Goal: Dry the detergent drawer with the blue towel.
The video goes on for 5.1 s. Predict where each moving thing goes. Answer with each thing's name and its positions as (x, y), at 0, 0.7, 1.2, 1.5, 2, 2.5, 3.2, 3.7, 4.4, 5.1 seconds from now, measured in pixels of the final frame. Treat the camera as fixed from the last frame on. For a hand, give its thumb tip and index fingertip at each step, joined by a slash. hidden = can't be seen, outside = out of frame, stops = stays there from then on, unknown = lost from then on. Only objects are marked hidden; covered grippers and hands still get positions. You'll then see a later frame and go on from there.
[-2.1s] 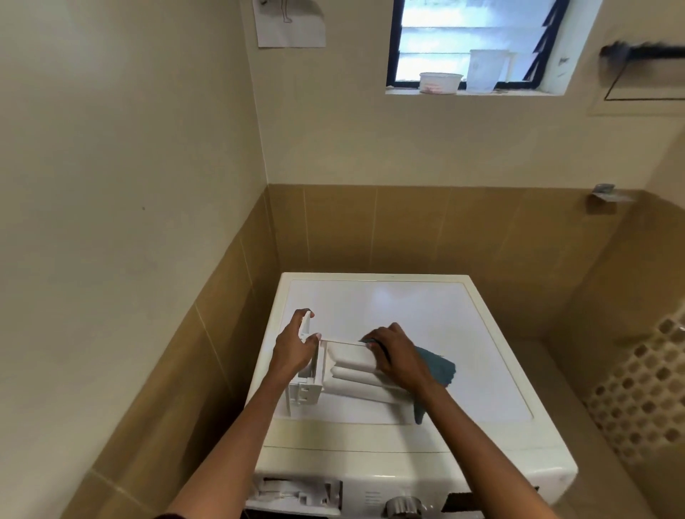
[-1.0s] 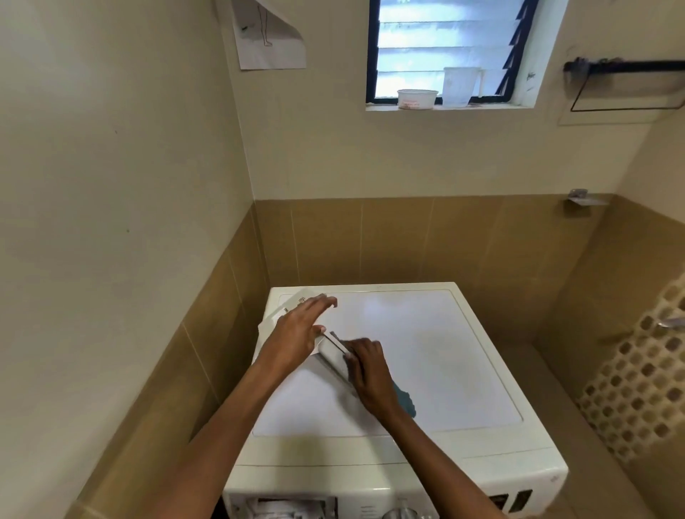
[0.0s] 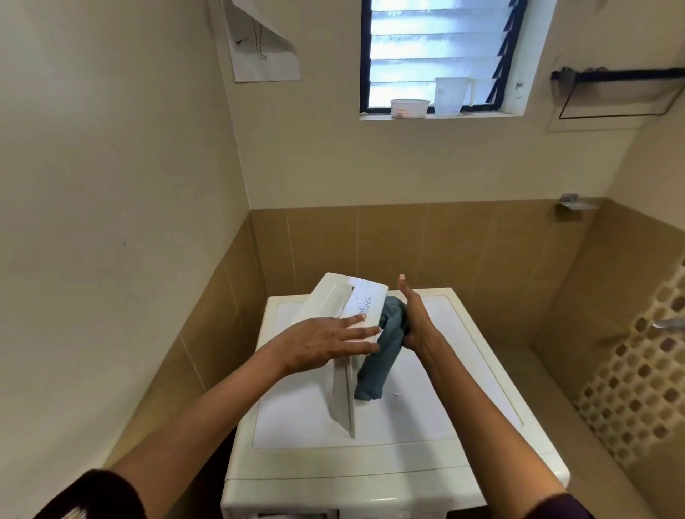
white detergent drawer: (342, 358) (350, 354) (366, 365) (367, 363) (367, 366) (365, 371) (359, 371) (360, 378) (368, 369) (368, 367)
blue towel: (383, 345) (397, 372) (419, 396) (437, 402) (418, 309) (397, 313) (388, 328) (407, 330) (386, 307) (415, 328)
left hand: (326, 347)/(377, 341) (296, 317)/(294, 322) (304, 309)/(318, 321) (311, 308)/(322, 312) (307, 310)/(322, 318) (299, 312)/(314, 316) (303, 305)/(314, 315) (303, 309)/(311, 316) (306, 310)/(323, 329) (307, 308)/(325, 326)
right hand: (397, 279)/(375, 305) (392, 316)/(385, 321) (407, 334)/(401, 344) (423, 343)/(413, 353) (398, 294)/(396, 279) (330, 321)/(315, 307) (361, 365)/(335, 350) (340, 351)/(316, 329) (389, 294)/(372, 275) (405, 308)/(390, 305)

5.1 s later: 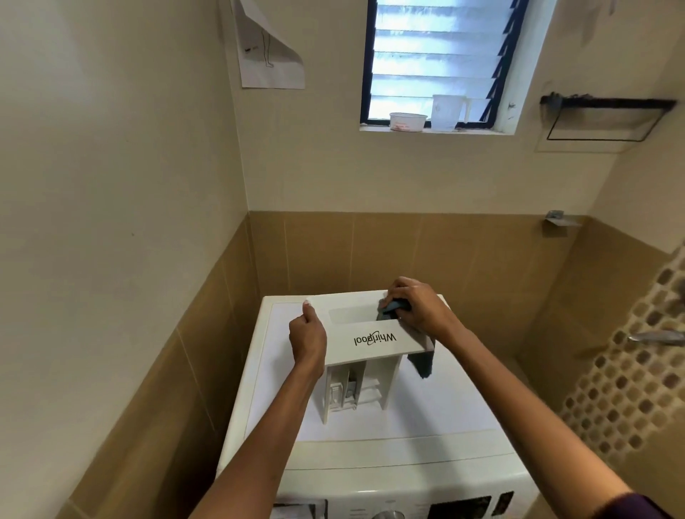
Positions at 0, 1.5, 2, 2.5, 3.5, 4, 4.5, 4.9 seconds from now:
white detergent drawer: (362, 362) (352, 350) (318, 318) (327, 307) (314, 374) (323, 373) stops
blue towel: (407, 326) (411, 339) (410, 362) (396, 349) (323, 322) (342, 301) (343, 319) (327, 317)
left hand: (306, 304)/(322, 322) (309, 299)/(311, 308) (257, 289)/(270, 301) (253, 333)/(255, 334) (293, 328)/(299, 305) (308, 326)/(312, 309) (314, 327)/(320, 308) (310, 328)/(314, 311)
right hand: (398, 308)/(384, 304) (406, 315)/(403, 303) (420, 337)/(414, 332) (384, 301)/(383, 303) (311, 329)/(310, 314) (328, 286)/(325, 282) (324, 315)/(324, 301) (322, 313)/(326, 305)

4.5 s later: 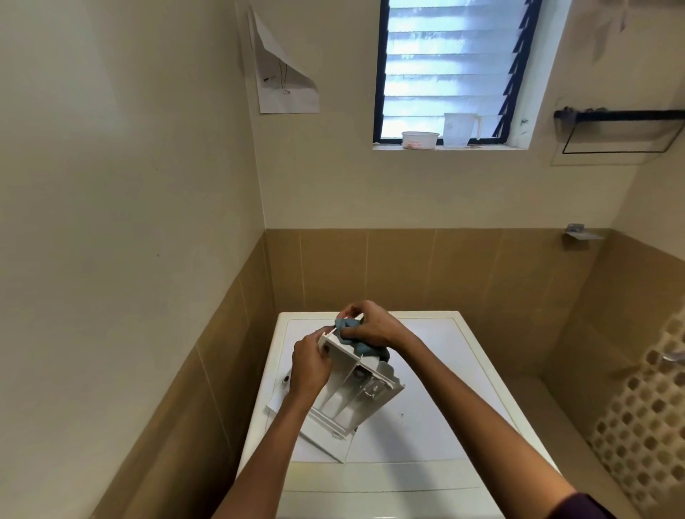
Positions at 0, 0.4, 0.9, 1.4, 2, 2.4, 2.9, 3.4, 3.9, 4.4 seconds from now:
white detergent drawer: (345, 394) (342, 395) (337, 394) (336, 397) (349, 391) (346, 391) (342, 389) (351, 363) (341, 384) (335, 367)
blue towel: (359, 337) (343, 335) (414, 353) (407, 358) (427, 380) (448, 360) (417, 355) (448, 393) (431, 413) (361, 339)
left hand: (329, 345)/(335, 326) (326, 346)/(329, 328) (323, 347)/(320, 330) (315, 350)/(315, 334) (339, 338)/(339, 324) (332, 337)/(331, 324) (341, 323)/(339, 322) (303, 332)/(263, 320) (292, 356)/(290, 368) (302, 338)/(294, 341)
right hand: (339, 333)/(339, 319) (337, 331)/(341, 323) (372, 338)/(373, 332) (374, 332)/(381, 331) (389, 355)/(395, 346) (418, 329)/(427, 320) (385, 335)/(397, 327) (393, 345)/(411, 357) (392, 367)/(397, 379) (363, 346)/(357, 330)

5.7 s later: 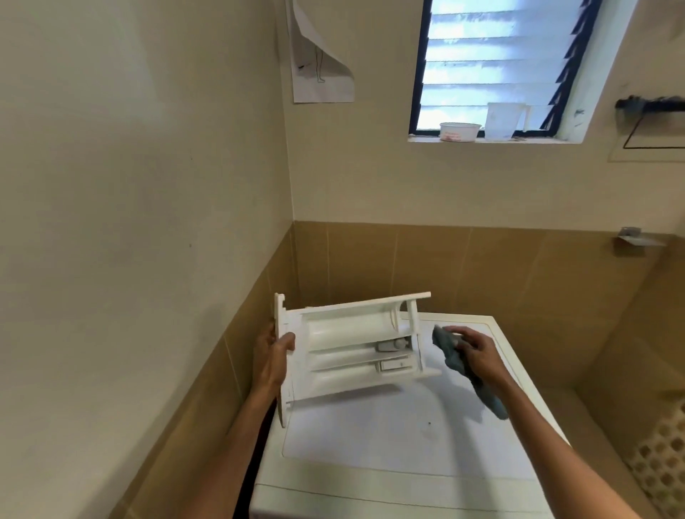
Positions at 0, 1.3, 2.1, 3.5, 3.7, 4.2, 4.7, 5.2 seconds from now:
white detergent drawer: (345, 348) (353, 398) (370, 382) (370, 382) (370, 382) (370, 382) hidden hidden
blue towel: (464, 368) (469, 393) (492, 370) outside outside outside outside outside
left hand: (301, 341)/(298, 333) (316, 373)/(316, 379) (347, 333)/(322, 326) outside outside outside outside outside
right hand: (457, 346)/(442, 336) (457, 351)/(448, 348) (487, 338)/(478, 323) outside outside outside outside outside

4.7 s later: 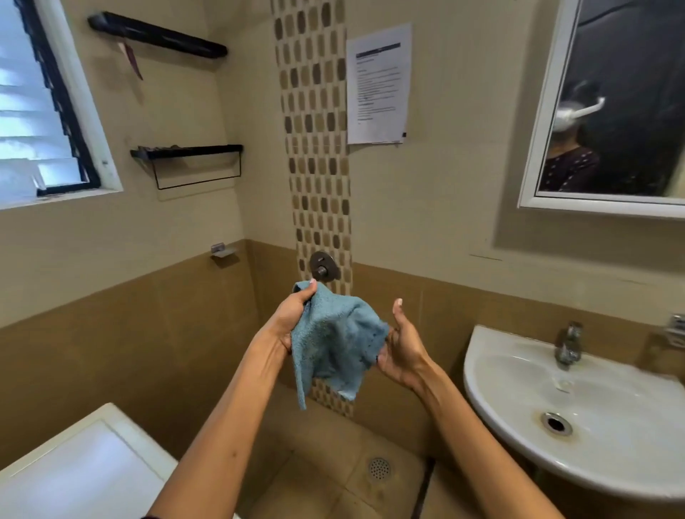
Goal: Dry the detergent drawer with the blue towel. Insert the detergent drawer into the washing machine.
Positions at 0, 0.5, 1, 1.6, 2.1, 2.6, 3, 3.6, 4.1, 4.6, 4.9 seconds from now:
blue towel: (336, 340) (381, 337) (386, 339) (413, 335) (508, 364) outside outside outside outside hidden hidden
left hand: (321, 282)/(339, 302) (343, 326)/(346, 324) (353, 295)/(343, 311) (385, 321)/(372, 288) (467, 335)/(454, 315) (632, 326)/(620, 327) outside/(684, 331) (673, 334)/(650, 323) (563, 294)/(553, 291) (277, 304)/(273, 305) outside
right hand: (393, 301)/(347, 317) (400, 305)/(410, 316) (412, 311)/(418, 318) (429, 321)/(457, 290) (534, 358)/(546, 344) outside outside outside (603, 291)/(592, 287) (347, 315)/(336, 312) (103, 460)/(77, 465)

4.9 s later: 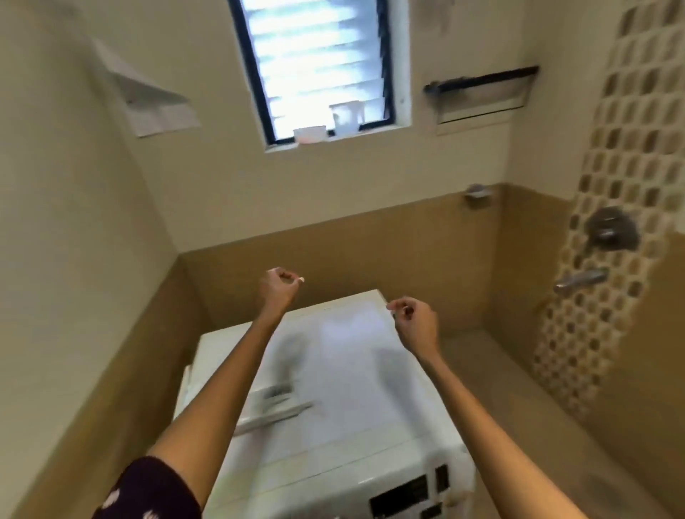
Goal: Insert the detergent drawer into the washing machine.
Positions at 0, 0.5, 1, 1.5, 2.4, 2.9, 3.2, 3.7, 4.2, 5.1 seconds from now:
white detergent drawer: (255, 409) (255, 409) (258, 407) (219, 414) outside outside outside outside outside outside
left hand: (302, 277)/(299, 279) (188, 371)/(182, 375) (193, 382)/(191, 392) (120, 425)/(125, 451) outside outside outside outside outside outside
right hand: (400, 316)/(385, 311) (285, 392)/(316, 383) (296, 395)/(302, 399) (260, 372)/(274, 348) outside outside outside outside outside outside

